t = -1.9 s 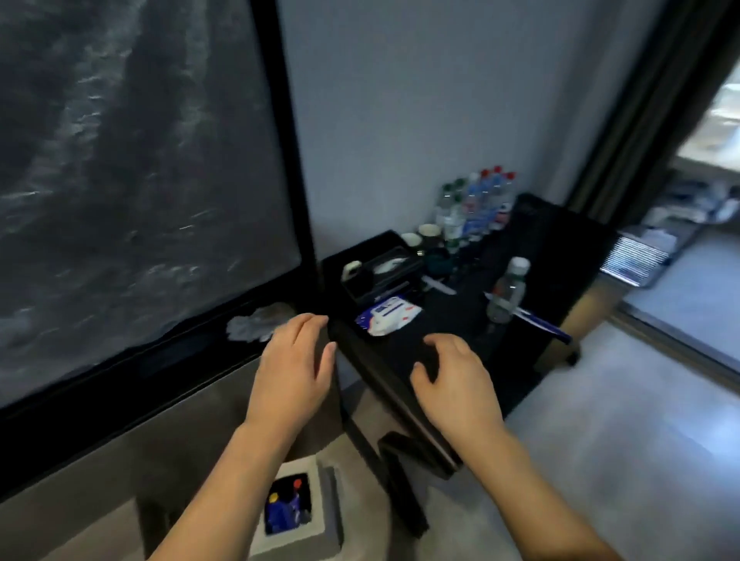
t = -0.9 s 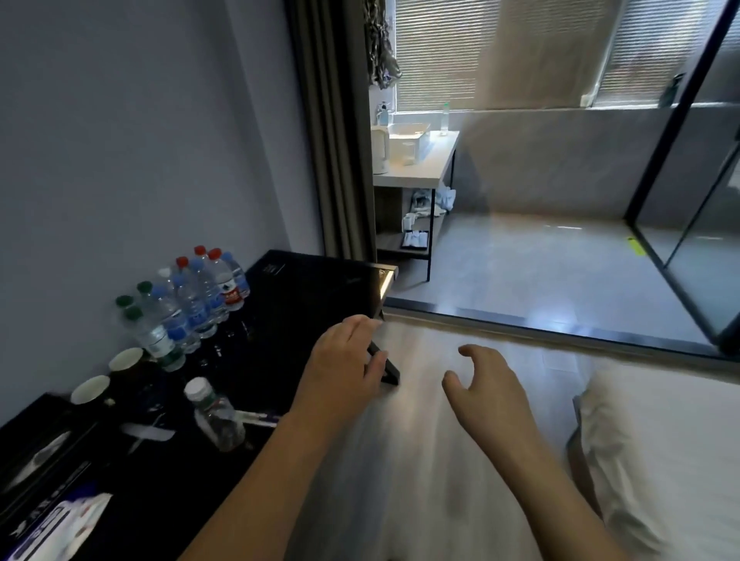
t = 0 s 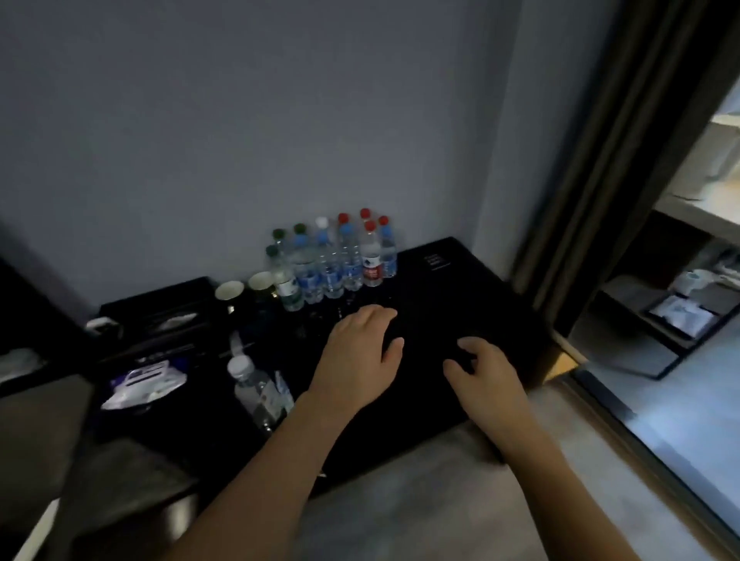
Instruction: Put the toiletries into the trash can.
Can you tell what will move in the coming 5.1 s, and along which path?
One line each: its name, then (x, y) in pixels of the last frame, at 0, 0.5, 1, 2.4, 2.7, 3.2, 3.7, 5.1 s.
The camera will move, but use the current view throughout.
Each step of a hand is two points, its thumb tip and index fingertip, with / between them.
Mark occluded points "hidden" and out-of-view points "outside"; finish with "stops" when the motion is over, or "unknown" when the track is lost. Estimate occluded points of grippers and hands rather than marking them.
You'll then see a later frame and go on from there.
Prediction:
clear white-capped bottle: (257, 393) (258, 391) (260, 390) outside outside hidden outside outside
blue toothbrush package: (286, 396) (286, 396) (286, 396) outside outside hidden outside outside
left hand: (397, 336)/(391, 307) (252, 361)/(236, 341) (245, 368)/(245, 361) outside unknown
right hand: (445, 356)/(459, 335) (342, 378)/(345, 357) (318, 378)/(313, 370) outside outside outside outside outside/(3, 557)

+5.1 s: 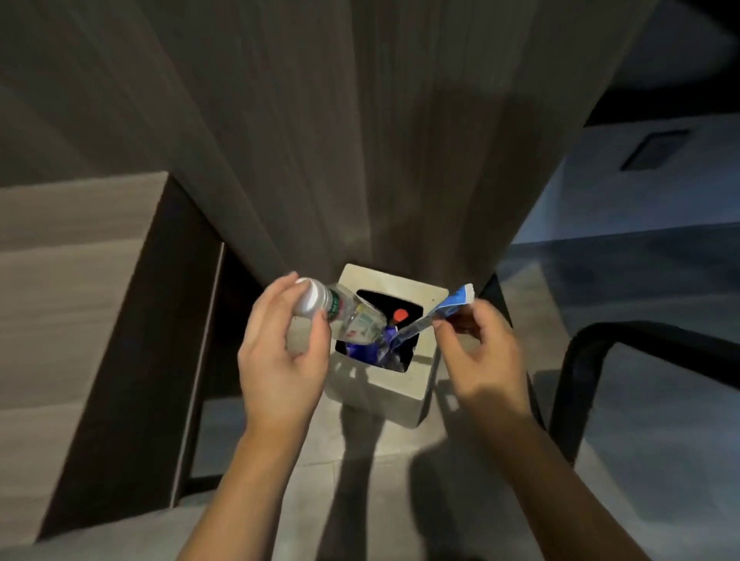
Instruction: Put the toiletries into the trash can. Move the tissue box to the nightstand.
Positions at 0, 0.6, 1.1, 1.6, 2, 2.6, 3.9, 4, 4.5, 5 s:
clear white-capped bottle: (345, 312) (341, 337) (339, 329) (352, 323) (367, 335) (376, 349) (370, 345) stops
blue toothbrush package: (425, 320) (399, 340) (397, 335) (406, 346) (412, 344) (409, 345) hidden hidden hidden hidden
left hand: (319, 318)/(307, 287) (323, 331)/(316, 307) (320, 318)/(313, 298) (334, 310)/(327, 291) (346, 307)/(342, 294) (369, 340)/(365, 337) unknown
right hand: (438, 319)/(436, 308) (410, 327)/(406, 322) (401, 320)/(398, 284) (412, 324)/(404, 304) (414, 332)/(408, 304) (416, 332)/(411, 291) unknown

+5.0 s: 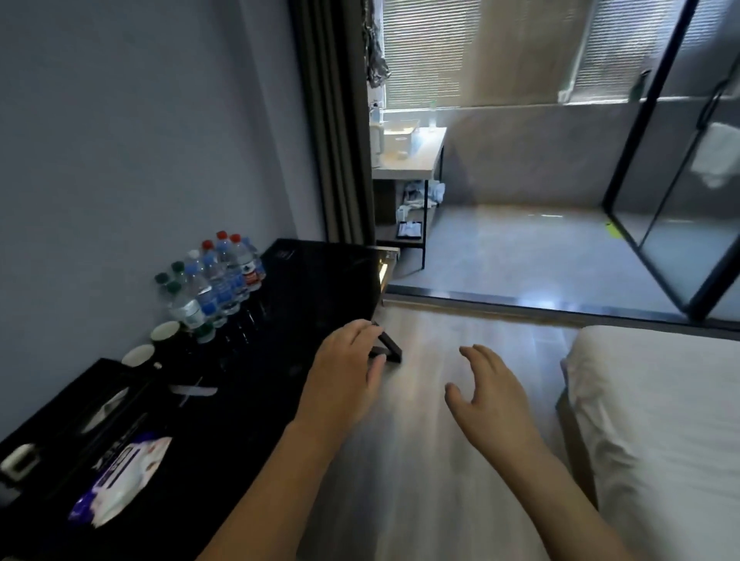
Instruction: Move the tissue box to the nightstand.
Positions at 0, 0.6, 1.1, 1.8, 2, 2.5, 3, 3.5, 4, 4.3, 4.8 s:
black tissue box organizer: (81, 428) (81, 428) (81, 428) (81, 428) (81, 423) (84, 423) (61, 385) outside outside hidden hidden
left hand: (380, 358)/(378, 328) (358, 255)/(353, 242) (227, 293)/(210, 287) (60, 390)/(44, 385) (81, 406)/(54, 403) (49, 415)/(51, 410) (22, 375)/(23, 370) outside unknown
right hand: (449, 381)/(462, 343) (393, 265)/(396, 244) (257, 280)/(244, 267) (115, 356)/(96, 354) (95, 378)/(81, 376) (101, 390)/(92, 390) (73, 350)/(61, 351) (27, 522)/(19, 536) outside unknown

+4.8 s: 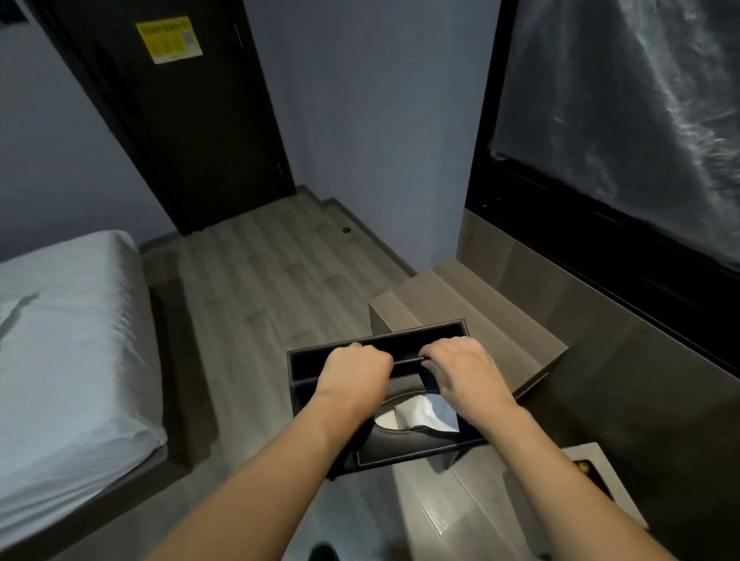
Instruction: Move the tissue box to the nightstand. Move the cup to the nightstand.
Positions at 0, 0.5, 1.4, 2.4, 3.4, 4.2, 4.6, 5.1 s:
black tissue box organizer: (387, 396) (400, 315) (458, 284) (465, 276) stops
left hand: (371, 370)/(379, 367) (396, 283)/(405, 287) (465, 264)/(465, 269) (519, 227)/(533, 218) outside unknown
right hand: (425, 364)/(423, 361) (432, 311)/(434, 310) (476, 295)/(483, 289) (538, 253)/(565, 251) unknown

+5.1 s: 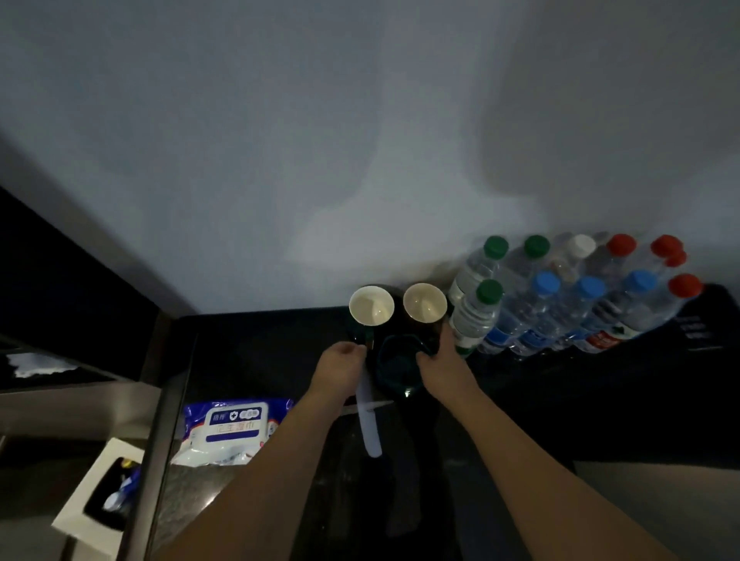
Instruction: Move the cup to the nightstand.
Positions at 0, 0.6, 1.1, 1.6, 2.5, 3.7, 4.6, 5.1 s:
dark green mug: (371, 312) (371, 311) (368, 310) (313, 336) hidden hidden outside outside
brown mug: (424, 309) (423, 310) (424, 310) (421, 319) hidden hidden outside outside
left hand: (363, 346)/(366, 346) (375, 333)/(380, 351) (369, 340)/(377, 348) (325, 379)/(345, 385) unknown
right hand: (418, 353)/(441, 314) (427, 329)/(434, 340) (428, 332)/(419, 343) (435, 346)/(422, 361) unknown

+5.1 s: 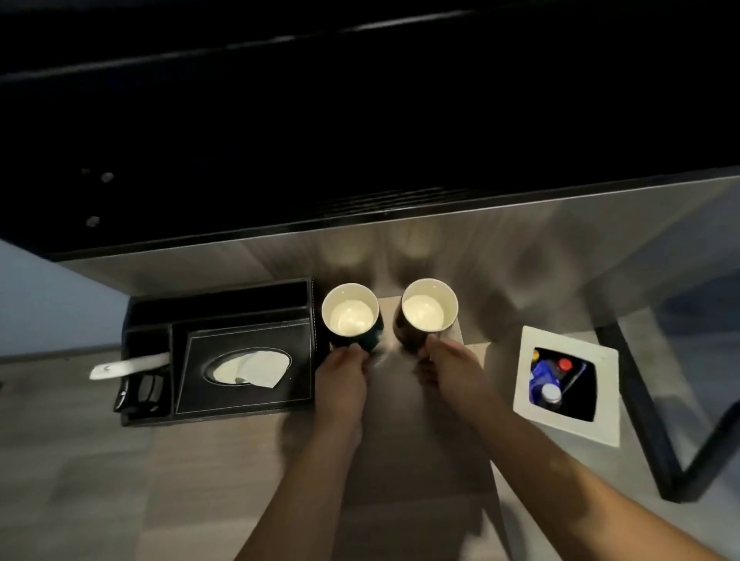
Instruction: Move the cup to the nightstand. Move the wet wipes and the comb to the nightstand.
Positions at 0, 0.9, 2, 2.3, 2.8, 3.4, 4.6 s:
brown mug: (427, 312) (412, 311) stops
left hand: (358, 351)/(372, 360) (373, 358)/(329, 277) unknown
right hand: (430, 336)/(416, 359) (597, 393)/(601, 296) unknown

